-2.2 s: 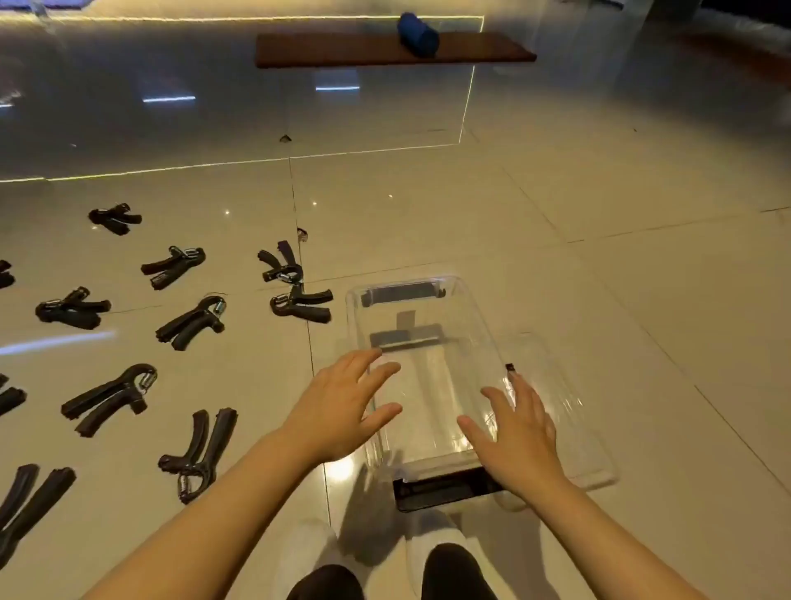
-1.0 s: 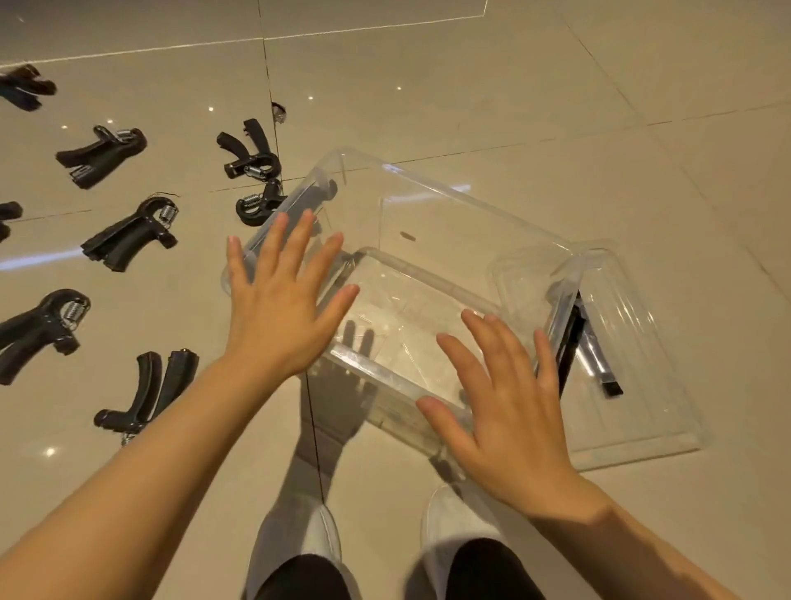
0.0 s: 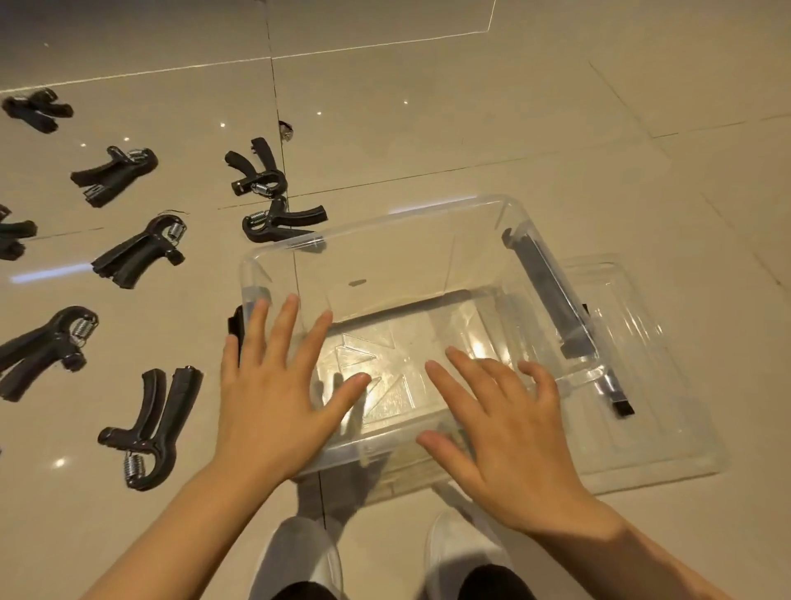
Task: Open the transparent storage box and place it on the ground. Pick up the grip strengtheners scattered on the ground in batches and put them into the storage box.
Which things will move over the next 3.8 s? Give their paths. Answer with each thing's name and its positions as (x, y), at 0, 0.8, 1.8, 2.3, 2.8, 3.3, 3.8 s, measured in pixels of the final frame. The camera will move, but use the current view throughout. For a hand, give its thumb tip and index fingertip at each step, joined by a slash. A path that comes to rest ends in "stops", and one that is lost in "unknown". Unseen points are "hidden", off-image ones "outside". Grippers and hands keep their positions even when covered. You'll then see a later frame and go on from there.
transparent storage box: (418, 340) (460, 325) stops
black grip strengthener: (153, 429) (153, 429) (153, 429) (153, 429) (164, 437) (183, 423) (210, 423)
black grip strengthener: outside outside outside outside outside outside (84, 487)
left hand: (365, 373)/(331, 311) (379, 362)/(370, 317) (12, 550)/(11, 521) outside outside (30, 501)/(35, 453) (92, 578)/(125, 482)
right hand: (424, 420)/(433, 369) (494, 406)/(495, 348) (168, 585)/(150, 539) (188, 449)/(148, 421) (237, 427)/(190, 409) (230, 400)/(184, 376) (274, 440)/(252, 395)

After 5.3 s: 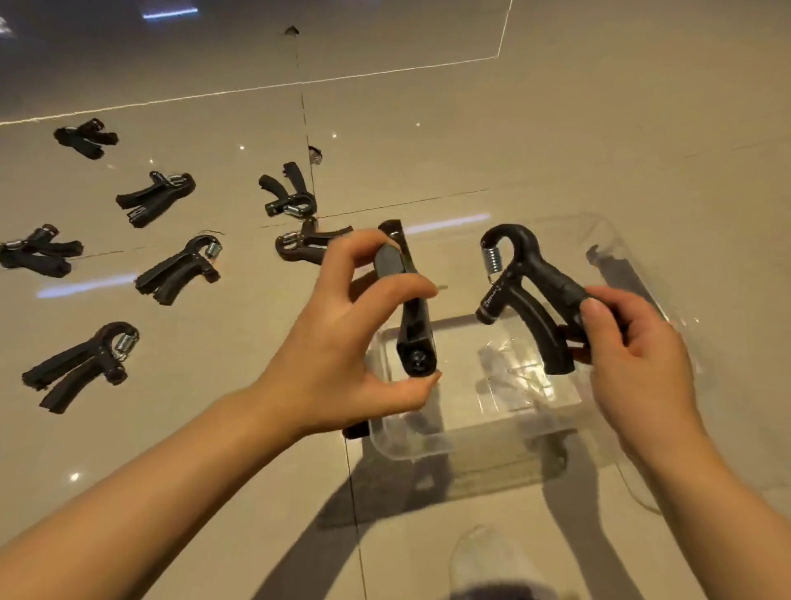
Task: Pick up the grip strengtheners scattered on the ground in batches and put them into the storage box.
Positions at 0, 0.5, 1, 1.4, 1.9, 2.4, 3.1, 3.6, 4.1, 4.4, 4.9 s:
black grip strengthener: (529, 291) (548, 321) (525, 342) (520, 339) (535, 338) (528, 362) (486, 327) stops
black grip strengthener: (405, 301) (426, 355) (430, 363) (429, 362) (428, 367) (423, 358) (419, 355) (436, 354) (450, 370) stops
left hand: (436, 366)/(428, 285) (465, 398)/(446, 335) (463, 408)/(448, 341) (465, 404)/(447, 342) (461, 410)/(442, 346) (448, 407)/(437, 312) (459, 401)/(431, 314) (452, 396)/(434, 312) (404, 365)/(411, 319) (405, 365)/(402, 302) (409, 364)/(406, 301)
right hand: (587, 296)/(569, 292) (587, 312)/(574, 315) (572, 348)/(553, 335) (539, 394)/(493, 374) (525, 381)/(510, 343) (505, 368)/(489, 334) (424, 353)/(402, 322) (433, 359)/(439, 332) (482, 345)/(498, 350) (473, 366)/(425, 356) (476, 376)/(440, 348)

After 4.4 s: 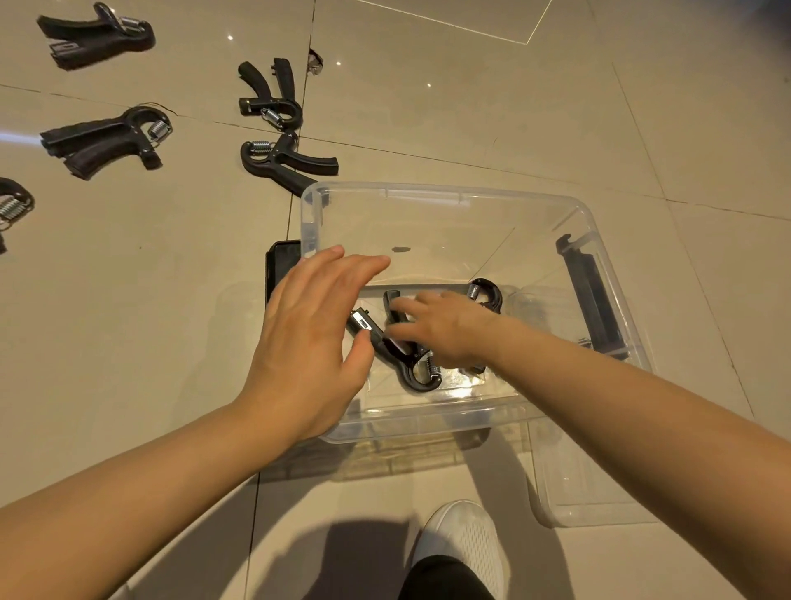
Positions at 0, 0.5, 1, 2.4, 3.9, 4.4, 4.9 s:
black grip strengthener: (402, 346) (400, 347) (422, 332) stops
black grip strengthener: (109, 140) (109, 140) (109, 140) (109, 140) (109, 140) (112, 144) (94, 183)
black grip strengthener: (11, 210) (11, 210) (11, 210) (11, 210) (11, 210) outside outside
left hand: (364, 329)/(382, 255) (371, 329)/(388, 255) (371, 328)/(391, 269) (377, 323)/(401, 293) outside outside outside
right hand: (430, 347)/(382, 324) (429, 358)/(400, 320) (429, 337)/(424, 298) (408, 336)/(410, 317) (85, 215)/(85, 167) (99, 190)/(83, 161) (56, 242)/(80, 229)

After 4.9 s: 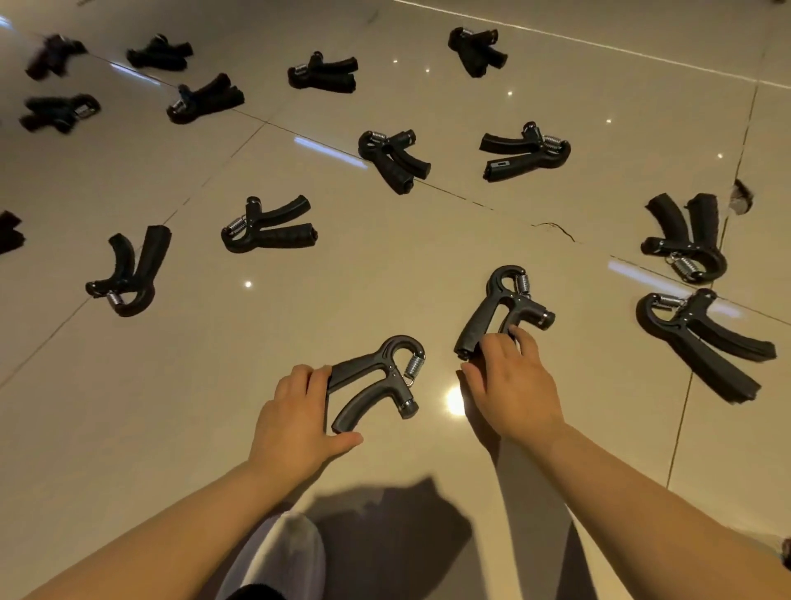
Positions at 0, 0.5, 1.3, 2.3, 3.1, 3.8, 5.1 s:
black grip strengthener: (504, 312) (505, 305) (518, 345) hidden outside outside outside
black grip strengthener: (377, 381) (385, 377) (428, 368) outside outside outside outside
left hand: (365, 434)/(332, 364) (368, 420)/(341, 361) (425, 385)/(408, 326) outside outside outside outside
right hand: (464, 366)/(480, 354) (459, 348)/(476, 315) (504, 366)/(529, 329) unknown

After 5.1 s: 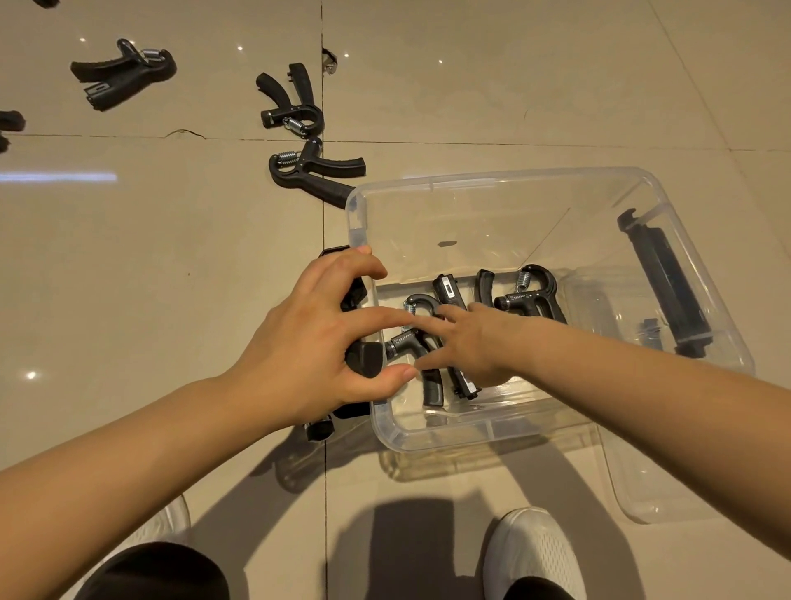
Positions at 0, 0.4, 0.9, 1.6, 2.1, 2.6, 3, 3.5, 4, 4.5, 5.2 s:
black grip strengthener: (350, 346) (330, 309) hidden hidden hidden (543, 240) (555, 299) (542, 294) (535, 291) (542, 302) (550, 318)
left hand: (413, 368)/(414, 320) (411, 366)/(417, 318) (332, 212)/(294, 120) (317, 182)/(195, 37) (377, 310)/(390, 187) (451, 381)/(452, 284) (450, 366)/(446, 297) (446, 366)/(449, 288) (444, 360)/(448, 280) (445, 358)/(448, 284) (438, 350)/(432, 279)
right hand: (466, 356)/(407, 357) (444, 359)/(397, 346) (344, 290)/(321, 210) (411, 123)/(398, 102) (444, 169)/(435, 164) (506, 225)/(500, 210) (513, 289)/(506, 286) (499, 331)/(484, 299) (484, 339)/(485, 342) (524, 322)/(513, 289) (515, 332)/(514, 304)

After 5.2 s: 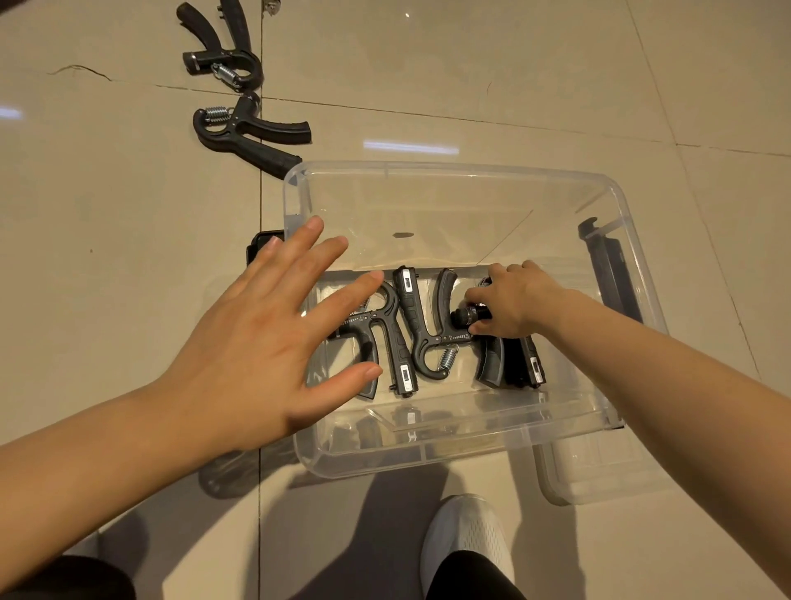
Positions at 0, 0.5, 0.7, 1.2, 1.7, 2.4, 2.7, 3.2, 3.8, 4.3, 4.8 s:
black grip strengthener: (497, 327) (501, 332) (494, 345) stops
left hand: (376, 360)/(375, 275) (378, 361)/(382, 275) (380, 364)/(381, 278) (380, 362)/(381, 279) (381, 361)/(387, 271) (379, 361)/(386, 268) (378, 361)/(385, 267) (378, 358)/(385, 272) (372, 357)/(387, 287) (26, 434)/(64, 368) unknown
right hand: (465, 323)/(465, 293) (474, 337)/(468, 296) (461, 337)/(457, 277) (440, 348)/(414, 266) (416, 371)/(363, 290) (388, 393)/(362, 296) (401, 356)/(366, 282) (424, 352)/(410, 260) (461, 286)/(447, 242) (318, 299)/(313, 228) unknown

